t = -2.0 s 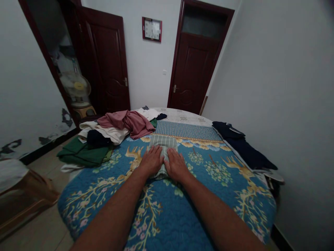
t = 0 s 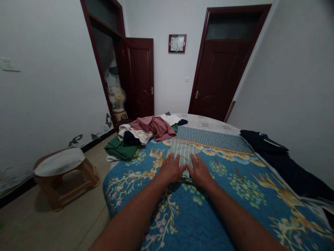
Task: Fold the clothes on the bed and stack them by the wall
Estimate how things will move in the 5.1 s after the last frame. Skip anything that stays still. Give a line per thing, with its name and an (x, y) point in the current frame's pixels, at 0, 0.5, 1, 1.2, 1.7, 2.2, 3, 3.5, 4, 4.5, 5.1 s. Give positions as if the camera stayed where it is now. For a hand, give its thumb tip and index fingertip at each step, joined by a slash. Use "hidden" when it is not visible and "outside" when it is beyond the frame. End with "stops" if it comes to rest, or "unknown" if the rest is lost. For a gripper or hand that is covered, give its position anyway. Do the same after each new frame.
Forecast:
pale green striped polo shirt: (183, 158) (182, 160) (185, 160) (185, 160) (184, 160) (201, 136) (196, 160) stops
left hand: (184, 164)/(179, 155) (180, 147)/(177, 144) (177, 153)/(178, 149) (177, 153)/(179, 150) (176, 153)/(179, 149) (173, 145)/(172, 141) (176, 149)/(176, 150) (184, 163)/(178, 166) (184, 162)/(177, 163) (183, 159)/(175, 159) (183, 159)/(179, 156)
right hand: (187, 164)/(190, 154) (186, 165)/(190, 154) (200, 153)/(197, 154) (199, 154)/(197, 156) (189, 155)/(187, 155) (205, 141)/(203, 135) (218, 159)/(216, 154) (219, 163)/(216, 162) (220, 167)/(218, 168) (221, 169)/(218, 170) (219, 166)/(222, 171)

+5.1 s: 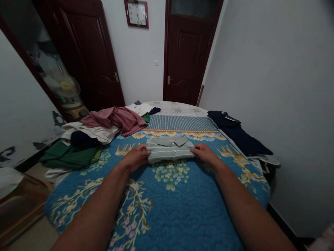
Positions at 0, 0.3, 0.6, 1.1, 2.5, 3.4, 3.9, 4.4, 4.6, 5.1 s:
left hand: (153, 153)/(149, 151) (154, 153)/(152, 153) (155, 145)/(153, 149) (152, 142)/(152, 143) (169, 150)/(161, 140) (153, 150)/(148, 145) (147, 144)/(146, 142) (156, 148)/(152, 145) (157, 149)/(155, 145) (156, 148)/(153, 139)
right hand: (190, 150)/(193, 155) (191, 154)/(194, 157) (191, 154)/(194, 158) (191, 154)/(193, 158) (174, 152)/(177, 143) (177, 152)/(177, 143) (196, 142)/(195, 138) (185, 143)/(184, 145) (185, 145)/(183, 144) (187, 144)/(184, 141)

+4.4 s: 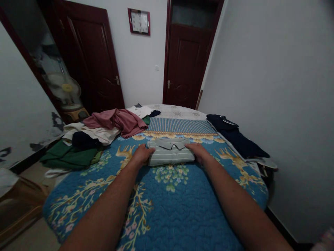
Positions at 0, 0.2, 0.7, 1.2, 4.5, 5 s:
pale green striped polo shirt: (171, 152) (172, 153) (173, 151) (179, 149) hidden (241, 139)
left hand: (157, 149)/(153, 147) (158, 150)/(156, 147) (156, 149)/(154, 141) (159, 149)/(155, 141) (154, 146)/(152, 144) (141, 143)/(140, 141)
right hand: (185, 145)/(183, 147) (185, 147)/(183, 146) (187, 146)/(184, 143) (193, 141)/(191, 141) unknown

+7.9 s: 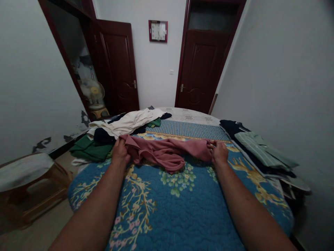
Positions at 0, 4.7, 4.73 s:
dusty pink shirt: (167, 151) (179, 152) (179, 152)
left hand: (129, 136)/(127, 137) (141, 145)/(137, 139) (141, 145)/(137, 143)
right hand: (216, 140)/(213, 142) (216, 148)/(221, 137) (216, 148)/(221, 137)

